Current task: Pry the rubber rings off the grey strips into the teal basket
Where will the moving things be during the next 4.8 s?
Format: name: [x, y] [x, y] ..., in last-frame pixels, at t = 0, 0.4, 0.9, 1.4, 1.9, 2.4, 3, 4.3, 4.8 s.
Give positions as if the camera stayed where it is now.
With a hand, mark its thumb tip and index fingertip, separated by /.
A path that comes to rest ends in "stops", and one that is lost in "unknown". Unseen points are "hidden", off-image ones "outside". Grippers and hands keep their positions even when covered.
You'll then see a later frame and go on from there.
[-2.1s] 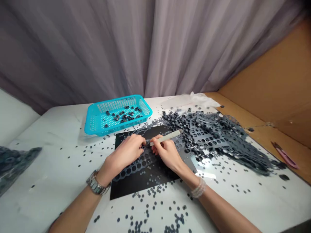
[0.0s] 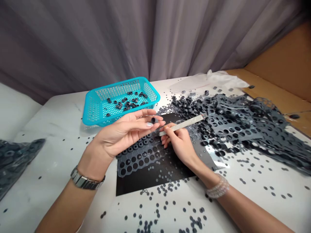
white pen-shaped craft knife: [184, 124] [177, 129] [174, 129] [169, 128] [185, 122] [185, 123] [172, 127] [165, 133] [174, 126]
small black rubber ring: hidden hidden hidden [152, 136] [143, 115] [131, 137] hidden hidden hidden
left hand: [150, 126]/[154, 114] [150, 131]/[153, 130] [149, 134]/[151, 133] [150, 136]/[151, 138] [141, 115]/[142, 112] [131, 141]/[141, 124] [141, 134]/[145, 135] [147, 143]/[147, 142] [139, 135]/[138, 132]
right hand: [165, 125]/[161, 132] [158, 129]/[156, 135] [157, 131]/[154, 136] [156, 131]/[153, 137] [165, 121]/[160, 126] [166, 122]/[161, 126] [155, 133]/[152, 140] [152, 137]/[149, 144] [157, 131]/[153, 138]

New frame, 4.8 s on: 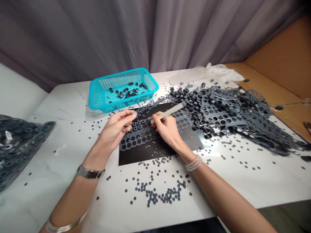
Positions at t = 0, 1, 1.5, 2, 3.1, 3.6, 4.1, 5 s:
white pen-shaped craft knife: [169, 112] [165, 113] [161, 115] [163, 112] [161, 114] [156, 116] [171, 111] [161, 115]
small black rubber ring: hidden hidden hidden hidden hidden [142, 126] [128, 114] hidden
left hand: [138, 117]/[138, 115] [139, 115]/[140, 118] [145, 122]/[144, 119] [138, 117]/[137, 117] [140, 126]/[141, 125] [141, 128]/[142, 130] [126, 115]/[125, 114] [134, 118]/[137, 117]
right hand: [154, 115]/[151, 122] [151, 116]/[149, 121] [150, 118]/[147, 121] [151, 116]/[147, 120] [148, 120]/[144, 125] [146, 122]/[143, 127] [155, 113]/[151, 117] [147, 118]/[144, 121]

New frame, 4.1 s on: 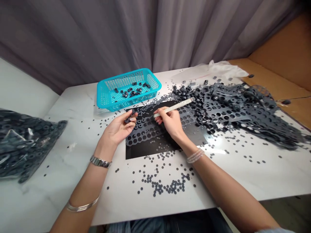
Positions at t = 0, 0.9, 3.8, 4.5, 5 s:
white pen-shaped craft knife: [174, 107] [165, 112] [178, 110] [169, 109] [158, 114]
left hand: [132, 113]/[131, 112] [139, 115]/[141, 114] unknown
right hand: [159, 110]/[155, 114] [151, 115]/[148, 119] [164, 109]/[159, 111] [150, 111]/[150, 113] [144, 119]/[145, 125]

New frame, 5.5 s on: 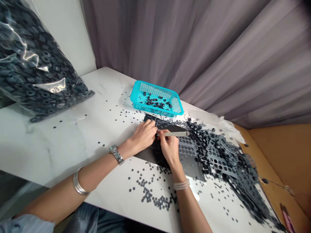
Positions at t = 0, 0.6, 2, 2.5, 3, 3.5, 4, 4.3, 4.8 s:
white pen-shaped craft knife: [174, 134] [178, 134] [172, 132] [175, 132] [182, 133] [173, 132] [170, 131] [168, 133] [173, 132]
left hand: [154, 133]/[155, 134] [154, 120]/[154, 119] [155, 130]/[155, 131] [152, 116]/[151, 115] [151, 121]/[153, 118] [151, 126]/[153, 129] unknown
right hand: [162, 131]/[158, 135] [165, 129]/[160, 132] [161, 128]/[157, 131] [164, 127]/[159, 130] [171, 127]/[165, 128] [161, 130]/[156, 133] [158, 130]/[154, 133] [157, 131]/[153, 134] [160, 129]/[155, 132]

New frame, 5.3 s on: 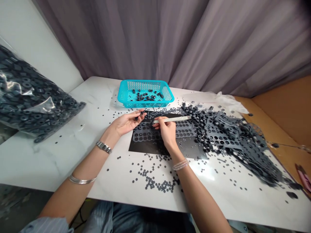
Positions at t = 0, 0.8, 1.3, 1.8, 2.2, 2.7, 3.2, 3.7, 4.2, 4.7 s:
white pen-shaped craft knife: [173, 119] [164, 121] [160, 121] [163, 120] [168, 120] [163, 128] [172, 123] [167, 124] [164, 124] [159, 125]
left hand: [139, 116]/[143, 110] [144, 116]/[144, 118] [144, 124]/[145, 123] [139, 111]/[137, 110] [138, 111]/[137, 112] [146, 115]/[148, 119] [130, 109]/[133, 106] [138, 73]/[136, 76] [141, 126]/[144, 124] [141, 128]/[143, 126]
right hand: [159, 117]/[155, 120] [152, 120]/[149, 123] [150, 121]/[146, 124] [152, 120]/[148, 123] [156, 117]/[153, 120] [159, 114]/[154, 116] [174, 112]/[178, 101] [165, 114]/[164, 108] [153, 118]/[150, 123] [149, 124]/[147, 130]

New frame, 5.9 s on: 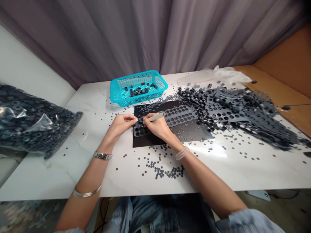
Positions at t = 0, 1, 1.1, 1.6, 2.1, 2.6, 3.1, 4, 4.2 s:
white pen-shaped craft knife: [155, 117] [150, 129] [162, 121] [201, 104] [157, 112] [150, 115] [146, 110] [158, 109] [156, 109]
small black rubber ring: hidden hidden hidden hidden hidden hidden [138, 117] [131, 111] [127, 119]
left hand: [139, 120]/[138, 120] [136, 126]/[136, 122] [136, 126]/[136, 122] [134, 120]/[136, 117] [138, 120]/[140, 117] [139, 119]/[139, 117] [139, 118]/[140, 119] [130, 113]/[130, 111] [126, 118]/[128, 112]
right hand: [145, 118]/[144, 124] [147, 120]/[146, 122] [158, 116]/[158, 118] [193, 94]/[192, 88] [145, 113]/[144, 120] [142, 115]/[142, 121] [142, 114]/[141, 120] [145, 110]/[143, 114] [144, 112]/[142, 117]

